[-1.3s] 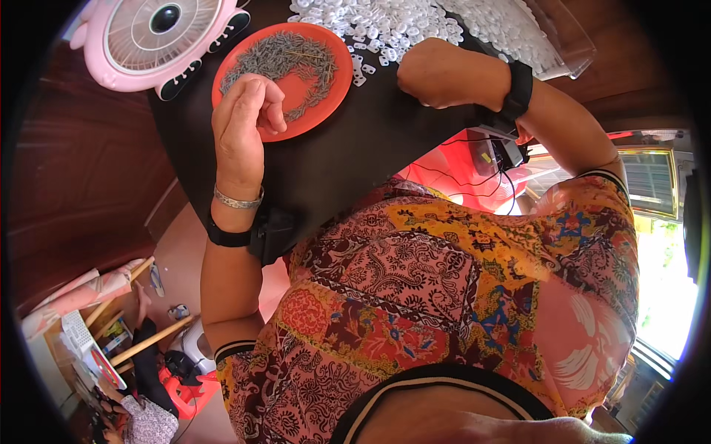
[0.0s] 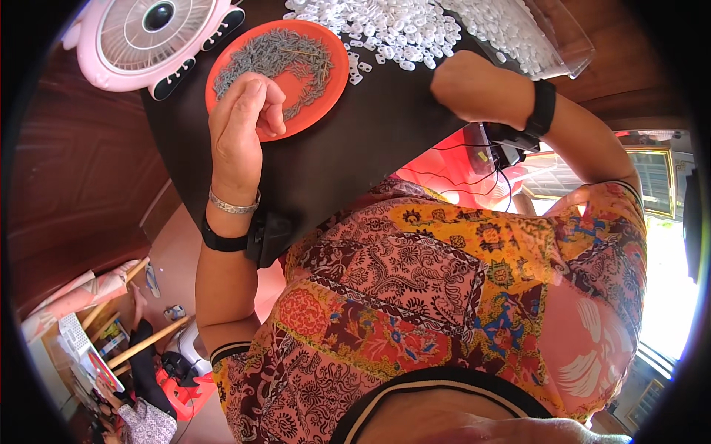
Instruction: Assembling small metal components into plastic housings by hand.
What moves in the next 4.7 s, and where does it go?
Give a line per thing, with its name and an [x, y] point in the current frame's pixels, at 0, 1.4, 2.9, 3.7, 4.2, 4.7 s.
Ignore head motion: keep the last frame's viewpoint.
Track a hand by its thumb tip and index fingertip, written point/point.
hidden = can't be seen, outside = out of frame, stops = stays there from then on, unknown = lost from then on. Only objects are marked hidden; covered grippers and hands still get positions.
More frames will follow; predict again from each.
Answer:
left hand: [254, 82]/[278, 99] [244, 81]/[269, 99] [228, 76]/[257, 93] unknown
right hand: [457, 98]/[459, 95] [392, 88]/[396, 86] [370, 62]/[368, 54] [371, 62]/[370, 56] [330, 33]/[329, 32] [234, 68]/[229, 70]

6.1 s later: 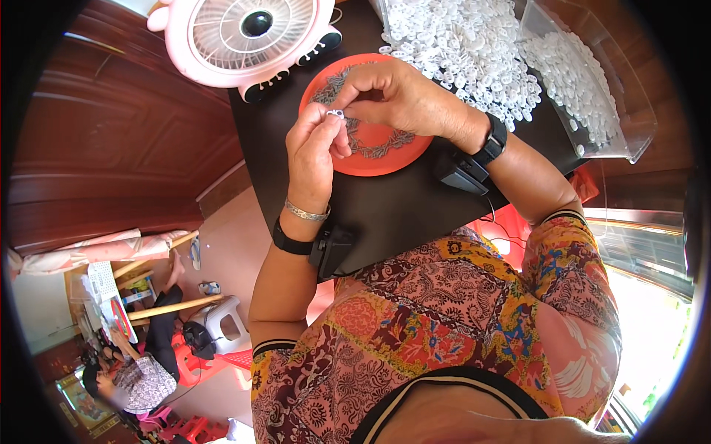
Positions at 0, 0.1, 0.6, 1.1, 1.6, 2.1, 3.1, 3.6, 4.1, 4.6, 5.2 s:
white plastic housing base: [334, 113] [334, 115] [343, 117] [345, 119] [351, 121] [352, 120] [359, 124] [333, 113] [335, 111] [341, 116] [341, 128]
white plastic housing cover: hidden hidden hidden hidden hidden hidden hidden hidden hidden [354, 91] [347, 132]
left hand: [332, 115]/[339, 128] [329, 116]/[340, 125] [341, 117]/[345, 124] [344, 118]/[347, 127] [350, 121]/[351, 131] [351, 122]/[351, 134] [357, 121]/[359, 129] [328, 111]/[334, 118] [331, 111]/[336, 117] [333, 118]/[344, 120] [331, 127]/[344, 129]
right hand: [348, 115]/[338, 112] [350, 113]/[339, 111] [356, 111]/[338, 103] [357, 113]/[341, 103] [358, 114]/[346, 108] [360, 112]/[349, 108] [361, 119]/[356, 115] [440, 56]/[436, 50] [453, 76]/[450, 67] [365, 92]/[353, 85] [361, 130]/[356, 125]

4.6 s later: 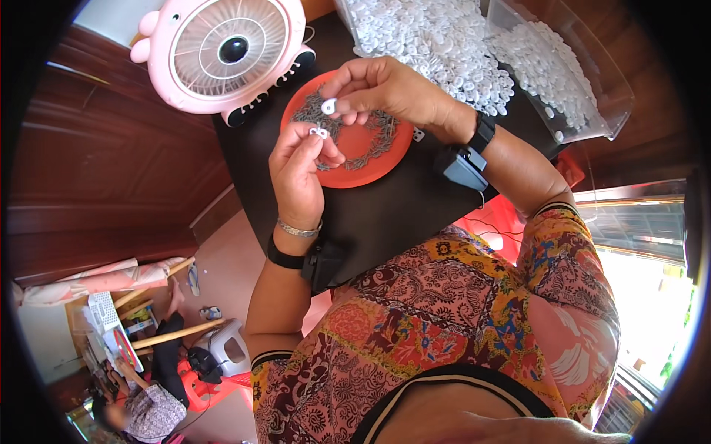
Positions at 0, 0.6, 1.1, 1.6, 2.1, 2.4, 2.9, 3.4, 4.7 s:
white plastic housing base: [319, 132] [320, 143] [321, 141] [326, 138] [326, 140] [329, 140] [327, 141] [331, 145] hidden
white plastic housing cover: [329, 107] [326, 147] [328, 139] [336, 120] [332, 125] [332, 127] [329, 134] [330, 138] hidden
left hand: [312, 135]/[322, 135] [310, 143]/[323, 144] [311, 141]/[325, 142] [319, 138]/[327, 146] [323, 141]/[327, 153] [326, 141]/[328, 155] [324, 142]/[330, 153] [322, 138]/[334, 149] [318, 142]/[337, 154]
right hand: [339, 107]/[328, 101] [338, 143]/[334, 139] [337, 140]/[332, 139] [340, 116]/[328, 119] [339, 124]/[328, 124] [338, 130]/[329, 126] [337, 144]/[326, 138] [344, 158]/[326, 138] [385, 71]/[378, 54]

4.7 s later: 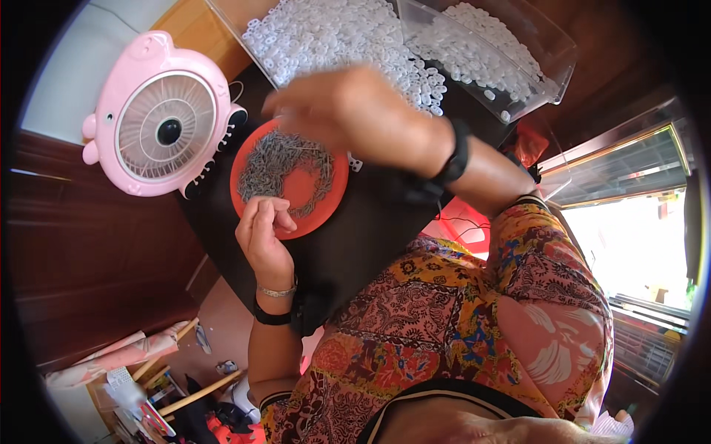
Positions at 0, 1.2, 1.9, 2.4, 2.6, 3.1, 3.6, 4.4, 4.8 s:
white plastic housing base: hidden [309, 151] [285, 198] [272, 189] [261, 191] [265, 191] [273, 191] [197, 147] [211, 157]
small metal pin: hidden hidden hidden hidden hidden hidden [281, 182] [245, 137] [240, 133]
left hand: [263, 200]/[284, 206] [280, 192]/[287, 188] [273, 190]/[282, 199] [272, 189]/[281, 196] [259, 192]/[267, 198] [264, 194]/[269, 199] [272, 192]/[277, 199] [192, 154]/[211, 156] [211, 162]/[223, 170]
right hand: [298, 120]/[287, 105] [313, 150]/[304, 145] [285, 193]/[285, 193] [288, 188]/[289, 185] [299, 188]/[293, 183] [307, 187]/[299, 182] [291, 180]/[291, 178] [248, 132]/[264, 137] [247, 127]/[246, 128]

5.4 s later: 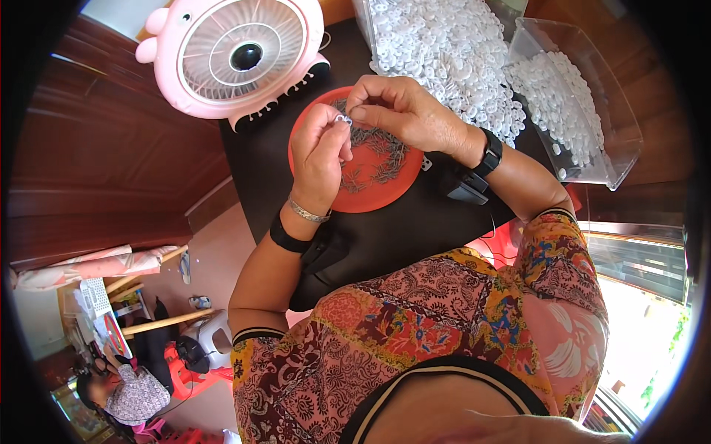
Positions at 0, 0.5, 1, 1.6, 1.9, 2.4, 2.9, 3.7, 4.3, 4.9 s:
white plastic housing base: [343, 120] [350, 120] [352, 120] [351, 122] [334, 108] [325, 107] [332, 108] [358, 126] stops
left hand: [343, 122]/[346, 131] [351, 124]/[351, 130] [351, 123]/[352, 129] [354, 126]/[354, 131] [335, 112]/[338, 119] [324, 108]/[328, 119] [331, 111]/[335, 121] [354, 124]/[363, 132] [355, 126]/[360, 135] [359, 127]/[360, 137]
right hand: [355, 113]/[354, 117] [361, 113]/[362, 116] [364, 112]/[366, 114] [361, 117]/[366, 119] [364, 104]/[365, 107] [412, 69]/[409, 65] [417, 94]/[416, 91] [373, 111]/[361, 106] [373, 106]/[363, 105] [373, 113]/[364, 111]

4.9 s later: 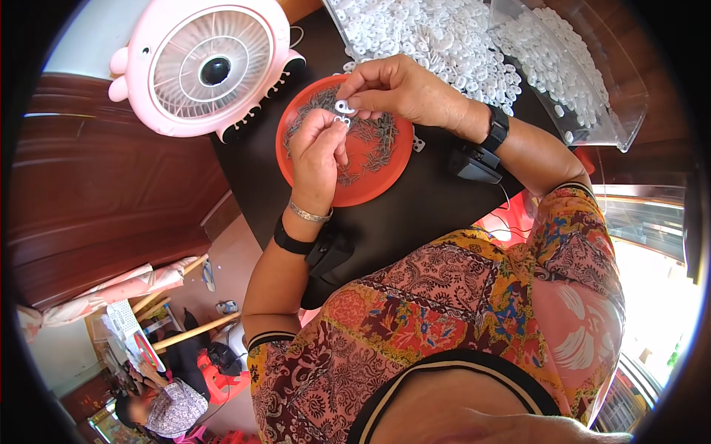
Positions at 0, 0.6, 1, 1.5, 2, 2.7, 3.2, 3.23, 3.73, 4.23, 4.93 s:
right hand: [350, 104]/[341, 103] [350, 127]/[337, 110] [352, 135]/[338, 114] [351, 135]/[338, 116] [346, 135]/[339, 121] [408, 34]/[403, 26] [415, 68]/[414, 64] [415, 67]/[414, 63] [418, 67]/[414, 58] [415, 85]/[408, 81] [374, 98]/[364, 95]

